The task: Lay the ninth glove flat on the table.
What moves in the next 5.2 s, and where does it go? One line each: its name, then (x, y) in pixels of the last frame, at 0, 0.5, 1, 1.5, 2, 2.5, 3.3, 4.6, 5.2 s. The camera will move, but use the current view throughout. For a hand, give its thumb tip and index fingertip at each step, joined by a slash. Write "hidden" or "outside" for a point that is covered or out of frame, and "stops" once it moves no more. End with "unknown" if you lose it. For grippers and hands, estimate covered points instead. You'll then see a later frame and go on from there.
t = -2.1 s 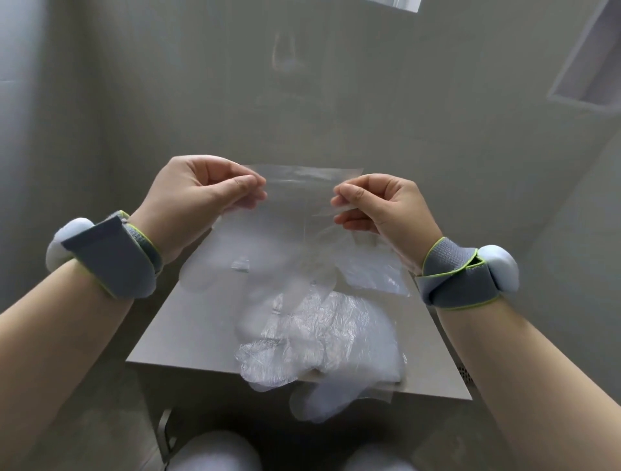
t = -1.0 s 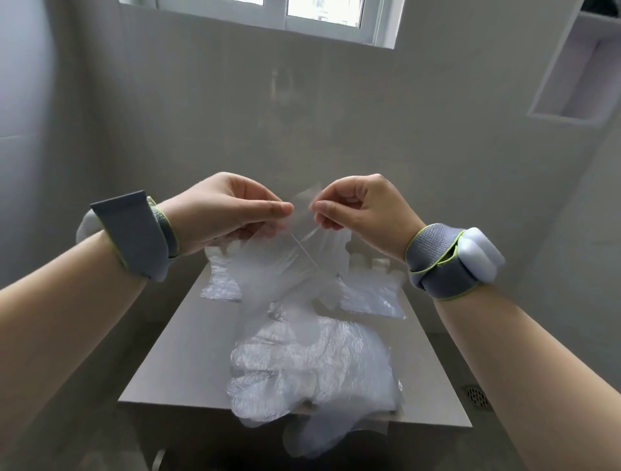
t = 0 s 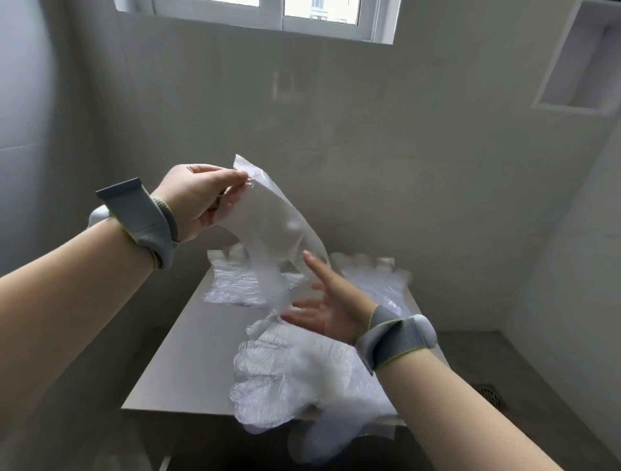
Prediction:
clear plastic glove: (277, 233) (253, 238) (248, 270) (249, 280) stops
left hand: (250, 174)/(247, 177) (205, 207)/(215, 223) (217, 270)/(210, 260) (223, 280)/(224, 272) (227, 283)/(225, 271) (228, 273)/(225, 265) (227, 287)/(223, 276) (233, 287)/(234, 286) (234, 287)/(233, 286)
right hand: (301, 253)/(300, 276) (293, 227)/(297, 231) (279, 249)/(279, 249) (277, 255)/(277, 252) (281, 259)/(284, 253) (275, 242)/(272, 240) (281, 255)/(280, 257) (279, 271)/(273, 273) (289, 289)/(283, 286)

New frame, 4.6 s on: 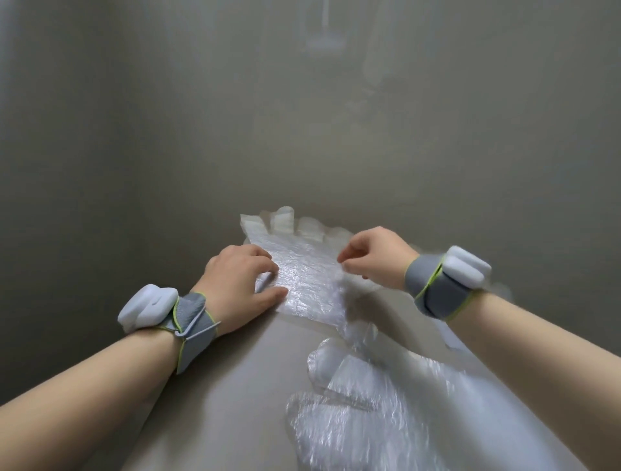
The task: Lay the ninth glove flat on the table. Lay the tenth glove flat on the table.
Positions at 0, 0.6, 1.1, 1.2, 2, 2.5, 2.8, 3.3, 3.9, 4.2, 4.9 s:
left hand: (287, 286)/(279, 276) (290, 285)/(276, 275) (289, 280)/(268, 247) (290, 288)/(270, 250) (292, 297)/(281, 271) (293, 296)/(280, 265) (292, 296)/(281, 265) (292, 296)/(280, 267) (293, 288)/(279, 263) (293, 277)/(279, 256) (461, 446)/(430, 369)
right hand: (349, 266)/(339, 266) (363, 297)/(351, 289) (368, 279)/(352, 260) (371, 281)/(352, 270) (337, 290)/(324, 266) (311, 274)/(300, 251) (348, 251)/(342, 233) (373, 263)/(365, 258) (405, 276)/(391, 274) (419, 289)/(401, 286) (589, 466)/(579, 452)

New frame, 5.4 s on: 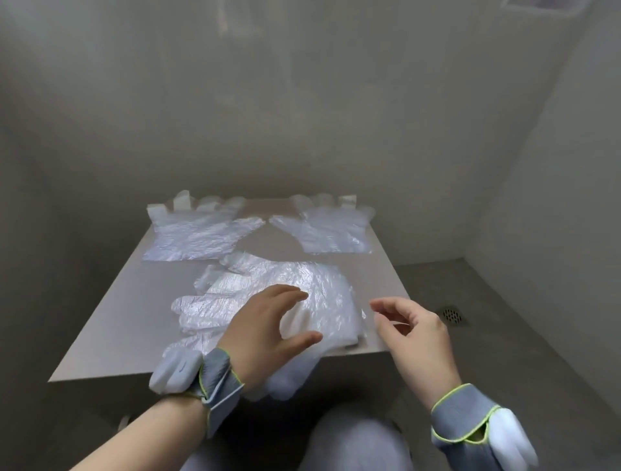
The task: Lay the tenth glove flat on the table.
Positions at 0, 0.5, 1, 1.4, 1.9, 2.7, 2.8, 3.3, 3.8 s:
clear plastic glove: (281, 311) (283, 316) (275, 335) (288, 296) (304, 248) (357, 132) (345, 138) (331, 216) (327, 222)
left hand: (324, 334)/(312, 294) (313, 316)/(306, 314) (306, 302)/(306, 308) (280, 288)/(283, 272) (245, 198)/(260, 207) (287, 181)/(295, 189) (295, 190)/(300, 204) (282, 200)/(285, 210) (299, 233)/(297, 234)
right hand: (377, 318)/(367, 305) (370, 315)/(362, 298) (322, 296)/(316, 292) (332, 229)/(336, 243) (357, 163)/(361, 175) (395, 82)/(392, 109) (367, 136)/(367, 153) (334, 225)/(345, 236) (331, 236)/(341, 245)

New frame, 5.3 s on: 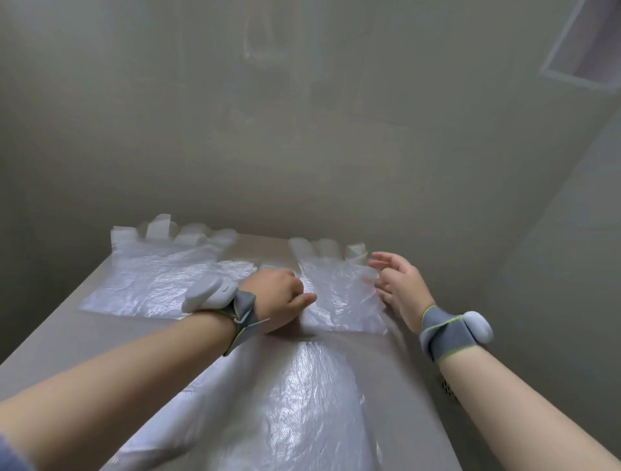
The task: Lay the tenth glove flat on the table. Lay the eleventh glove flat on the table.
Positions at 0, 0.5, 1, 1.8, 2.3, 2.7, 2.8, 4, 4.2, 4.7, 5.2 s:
clear plastic glove: (277, 403) (277, 403) (277, 403) (277, 403) (277, 403) (277, 403) (277, 403) (246, 417) (225, 402) (176, 320) (146, 265)
left hand: (319, 293)/(293, 301) (310, 308)/(300, 298) (309, 307)/(301, 298) (309, 298)/(303, 300) (298, 344)/(296, 323) outside/(294, 420) outside/(294, 421) (223, 455)/(235, 440) (151, 399)/(190, 408) (45, 299)/(69, 276) (20, 199)/(32, 214)
right hand: (382, 278)/(370, 258) (363, 236)/(371, 224) (378, 262)/(371, 251) (368, 288)/(361, 283) (355, 350)/(339, 341) (352, 438)/(338, 426) (363, 445)/(347, 429) (317, 411)/(317, 387) (288, 392)/(283, 406) (192, 279)/(197, 293) (172, 196)/(176, 209)

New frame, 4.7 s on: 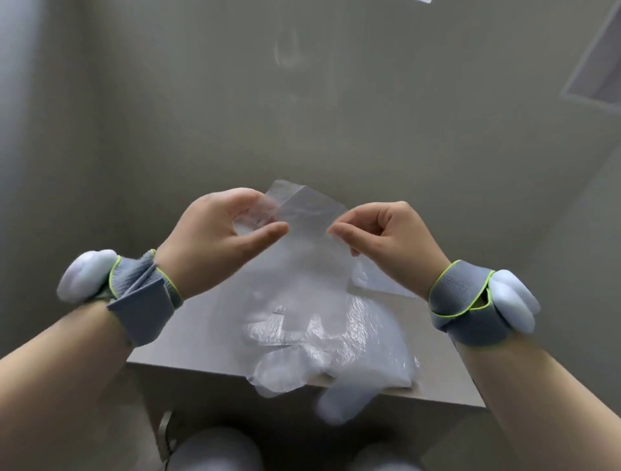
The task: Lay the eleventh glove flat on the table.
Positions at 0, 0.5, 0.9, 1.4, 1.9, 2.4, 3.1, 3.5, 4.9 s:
clear plastic glove: (291, 262) (265, 230) (261, 228) (258, 226) (255, 207) (261, 205) (257, 212) (245, 223) (258, 251)
left hand: (289, 223)/(281, 218) (233, 181)/(236, 190) (216, 179)/(219, 186) (236, 166)/(229, 136) (245, 145)/(245, 146) (235, 146)/(236, 146) (220, 183)/(222, 184) (214, 190)/(217, 191) (222, 249)/(233, 246)
right hand: (333, 225)/(332, 234) (308, 184)/(307, 192) (296, 177)/(294, 184) (282, 161)/(280, 169) (298, 203)/(305, 190) (286, 227)/(300, 225) (293, 180)/(294, 181) (278, 192)/(277, 210) (251, 205)/(256, 208)

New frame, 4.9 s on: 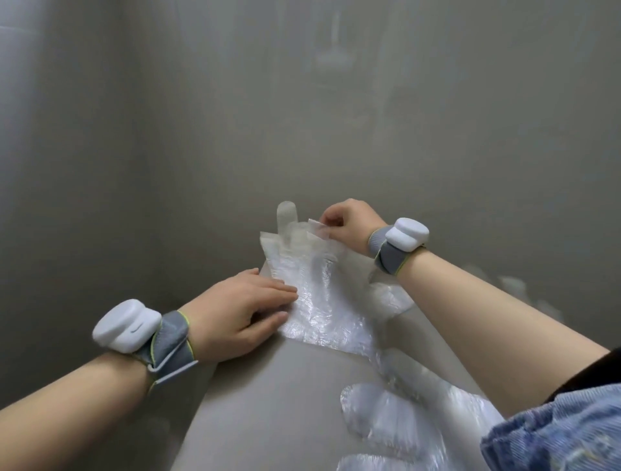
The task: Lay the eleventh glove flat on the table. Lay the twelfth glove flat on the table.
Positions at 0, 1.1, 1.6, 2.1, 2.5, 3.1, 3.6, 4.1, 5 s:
left hand: (286, 311)/(298, 300) (306, 332)/(299, 275) (304, 332)/(301, 307) (306, 335)/(299, 299) (314, 317)/(312, 318) (311, 320)/(313, 320) (313, 319)/(313, 319) (344, 330)/(345, 322) outside
right hand: (318, 230)/(324, 234) (324, 228)/(308, 200) (335, 341)/(324, 317) (348, 353)/(330, 312) (343, 349)/(327, 313) (337, 237)/(326, 213) (370, 290)/(347, 277) (450, 367)/(425, 327) outside

